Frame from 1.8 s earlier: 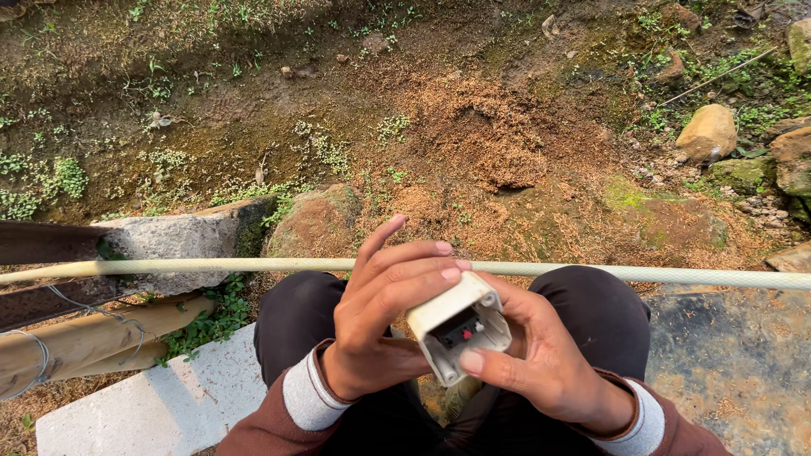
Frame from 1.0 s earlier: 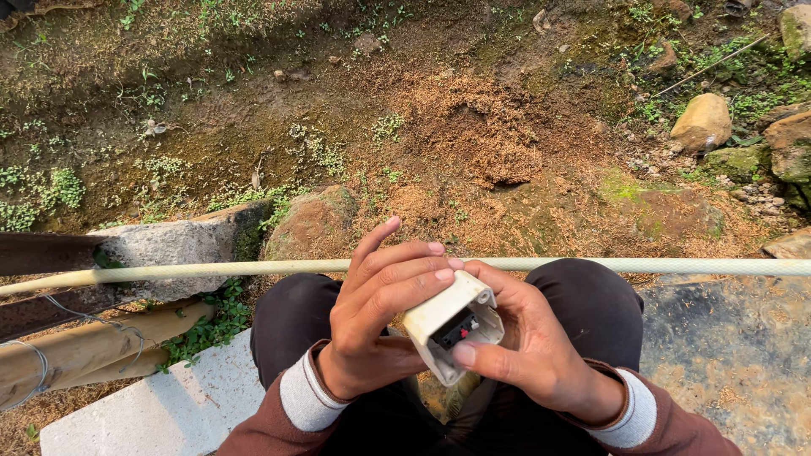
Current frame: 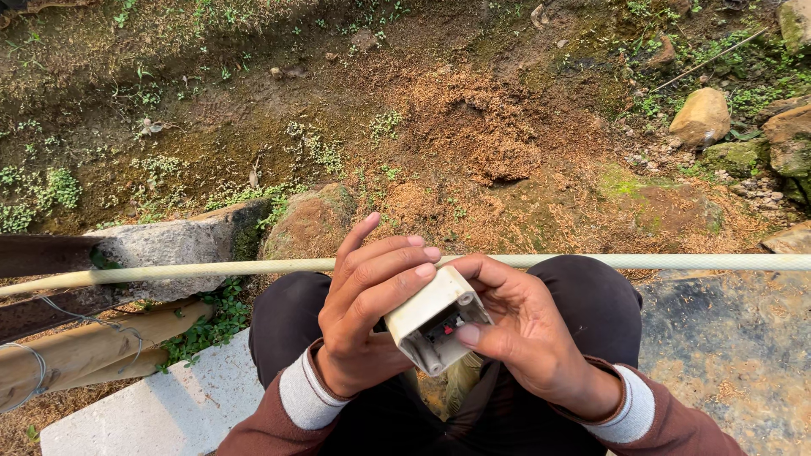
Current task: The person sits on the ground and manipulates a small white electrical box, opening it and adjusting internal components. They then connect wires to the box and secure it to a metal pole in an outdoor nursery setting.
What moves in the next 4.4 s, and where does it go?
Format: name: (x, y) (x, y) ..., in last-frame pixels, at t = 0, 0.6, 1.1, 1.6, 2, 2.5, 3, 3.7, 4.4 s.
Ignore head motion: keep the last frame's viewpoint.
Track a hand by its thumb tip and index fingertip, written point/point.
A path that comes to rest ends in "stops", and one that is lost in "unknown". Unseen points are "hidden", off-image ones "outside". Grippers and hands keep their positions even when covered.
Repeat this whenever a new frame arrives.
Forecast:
white electrical switch box: (438, 319) (446, 324) (444, 277) (436, 264) (432, 280) (428, 271) (438, 273) stops
left hand: (459, 317)/(428, 267) (478, 327)/(448, 275) (467, 271)/(429, 220) (456, 295)/(418, 240) (440, 288)/(413, 262) (451, 289)/(405, 253) (453, 294)/(416, 253) (453, 297)/(421, 256) (460, 298)/(424, 247)
right hand: (465, 332)/(436, 279) (476, 333)/(449, 286) (440, 311)/(435, 249) (447, 291)/(435, 220) (437, 309)/(418, 246) (437, 304)/(417, 231) (431, 310)/(420, 227) (429, 308)/(421, 225) (434, 304)/(418, 225)

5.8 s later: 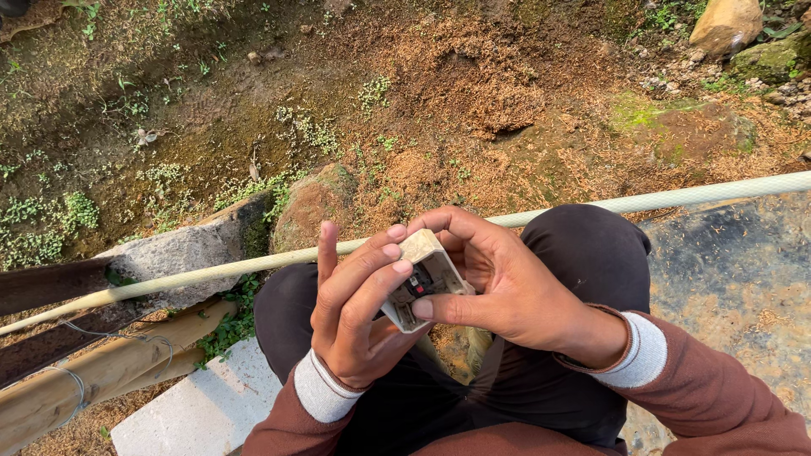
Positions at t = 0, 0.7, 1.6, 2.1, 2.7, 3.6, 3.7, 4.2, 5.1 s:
white electrical switch box: (422, 280) (424, 281) (404, 252) (416, 258) (410, 249) (411, 266) (411, 266) (417, 262) (401, 256)
left hand: (448, 297)/(403, 270) (445, 297)/(406, 272) (440, 264)/(388, 218) (432, 259)/(416, 237) (429, 257)/(414, 244) (433, 269)/(406, 229) (424, 265)/(406, 228) (414, 272)/(414, 238) (412, 254)/(393, 227)
right hand: (420, 312)/(401, 238) (421, 313)/(400, 241) (437, 265)/(455, 227) (420, 267)/(428, 250) (425, 269)/(433, 251) (432, 270)/(439, 257) (433, 268)/(438, 252) (426, 263)/(438, 247) (420, 265)/(420, 248)

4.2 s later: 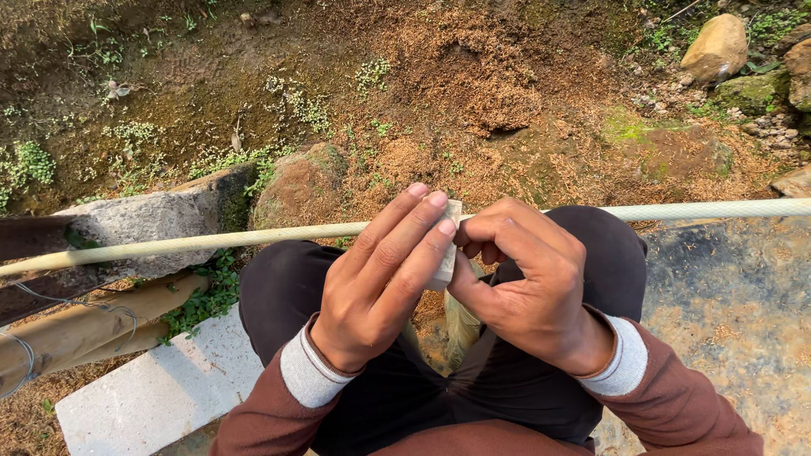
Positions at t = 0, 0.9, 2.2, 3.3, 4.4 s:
white electrical switch box: (441, 246) (424, 239) (416, 272) (435, 270) (441, 261)
left hand: (435, 256)/(447, 220) (433, 238)/(427, 208) (456, 296)/(415, 235) (468, 300)/(438, 230) (473, 278)/(445, 229)
right hand: (447, 248)/(462, 233) (440, 250)/(443, 232) (459, 275)/(482, 198) (447, 283)/(442, 214) (451, 275)/(450, 201)

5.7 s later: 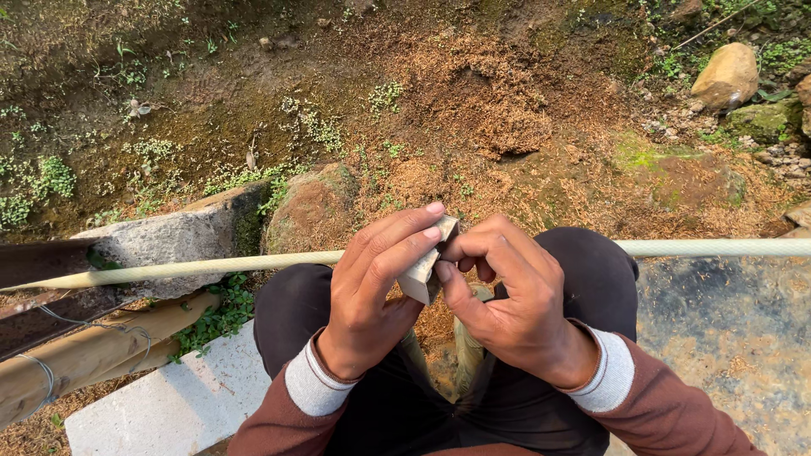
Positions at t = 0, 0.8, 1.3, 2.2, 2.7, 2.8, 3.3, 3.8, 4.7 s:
white electrical switch box: (428, 260) (385, 227) (394, 250) (455, 359) (467, 364) (467, 361) (467, 350) (465, 315) (472, 307)
left hand: (439, 265)/(432, 229) (392, 242)/(377, 181) (400, 269)/(387, 209) (464, 397)/(464, 344) (475, 404)/(480, 349) (480, 411)/(480, 344) (479, 389)/(482, 318) (473, 346)/(478, 275) (466, 331)/(472, 264)
right hand: (443, 262)/(452, 253) (408, 229)/(403, 185) (410, 249)/(401, 211) (476, 348)/(454, 299) (486, 350)/(466, 303) (489, 345)/(465, 299) (481, 348)/(461, 290) (477, 331)/(476, 260) (484, 313)/(494, 272)

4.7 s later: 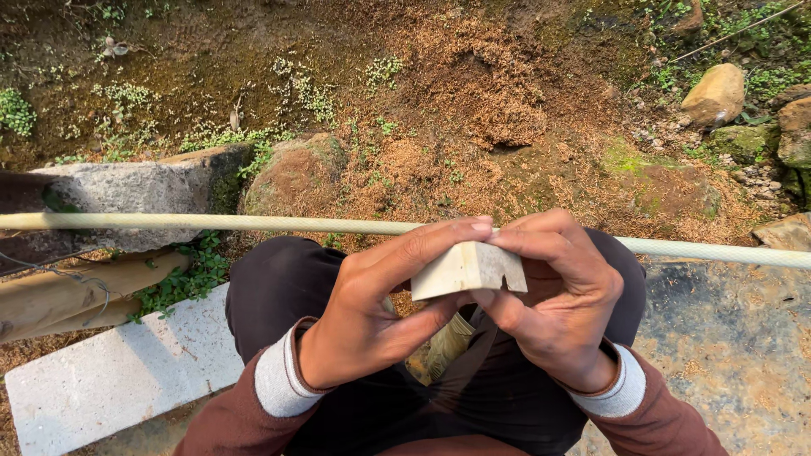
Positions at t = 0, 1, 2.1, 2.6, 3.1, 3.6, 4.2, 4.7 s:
white electrical switch box: (468, 271) (389, 134) hidden hidden hidden hidden hidden hidden
left hand: (459, 295)/(477, 223) (363, 124)/(384, 64) unknown
right hand: (478, 280)/(493, 240) (396, 182)/(412, 99) unknown

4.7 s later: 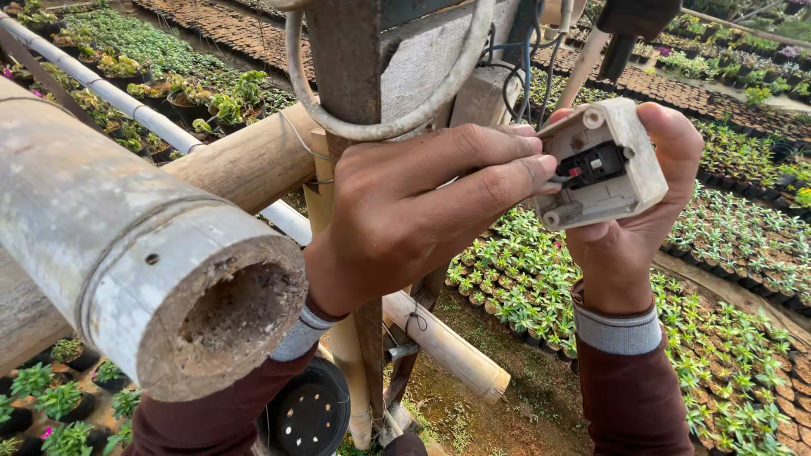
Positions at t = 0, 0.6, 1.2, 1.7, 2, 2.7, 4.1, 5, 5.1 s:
white electrical switch box: (596, 165) (595, 184) (576, 204) (613, 233) (632, 245) (614, 236) (585, 242) (595, 221) (592, 217)
thin blue and black wires: (532, 89) (527, 88) (530, 90) (525, 89) (528, 106) (531, 114) (537, 106) (532, 118) (533, 116)
left hand: (525, 183)/(543, 159) (516, 184)/(542, 161) (517, 189)/(546, 159) (518, 181)/(562, 141) (527, 225)/(570, 174) (534, 218)/(576, 177) (545, 221)/(558, 186) (544, 200)/(558, 174) (546, 200)/(560, 174)
right hand: (589, 233)/(639, 118) (614, 247)/(637, 133) (594, 251)/(611, 157) (619, 292)/(689, 195) (612, 309)/(717, 211) (611, 296)/(682, 187) (599, 297)/(635, 209) (590, 273)/(646, 193) (586, 264)/(644, 185)

